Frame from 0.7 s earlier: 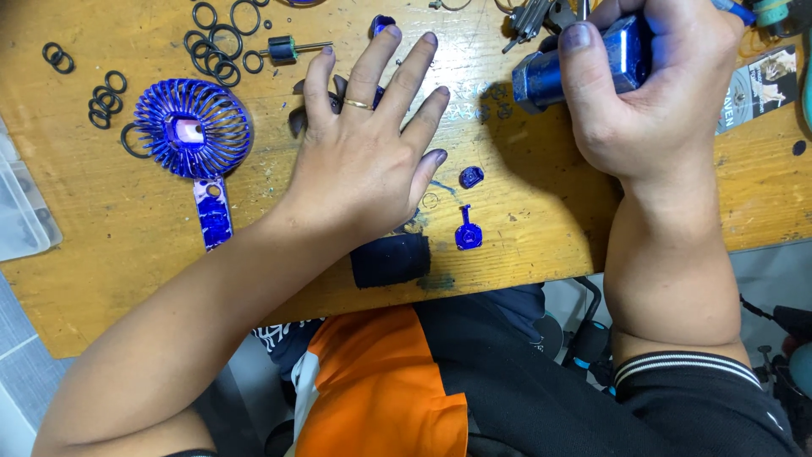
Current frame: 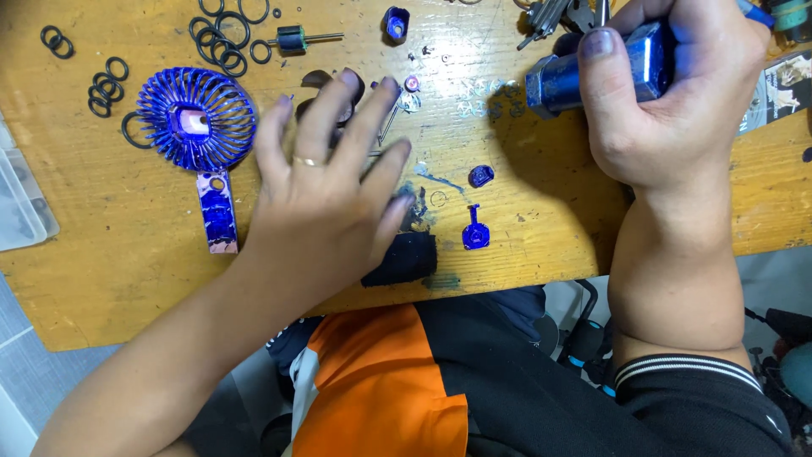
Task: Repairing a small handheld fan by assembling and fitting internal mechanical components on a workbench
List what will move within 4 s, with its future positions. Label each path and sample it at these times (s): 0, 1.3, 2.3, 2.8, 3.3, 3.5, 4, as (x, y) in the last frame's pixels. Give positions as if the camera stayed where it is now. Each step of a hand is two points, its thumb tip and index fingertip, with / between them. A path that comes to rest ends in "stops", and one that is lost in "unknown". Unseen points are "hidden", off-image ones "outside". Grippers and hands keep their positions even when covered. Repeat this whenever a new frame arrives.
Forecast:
blue hexagonal bottle-shaped tool: (599, 71) (508, 136) (556, 104) (563, 99) stops
left hand: (403, 198)/(401, 147) (374, 161)/(394, 132) (409, 142)/(414, 140) (392, 90)/(426, 72) unknown
right hand: (598, 35)/(622, 47) (480, 116)/(516, 108) (538, 80)/(570, 75) (546, 71)/(578, 72) stops

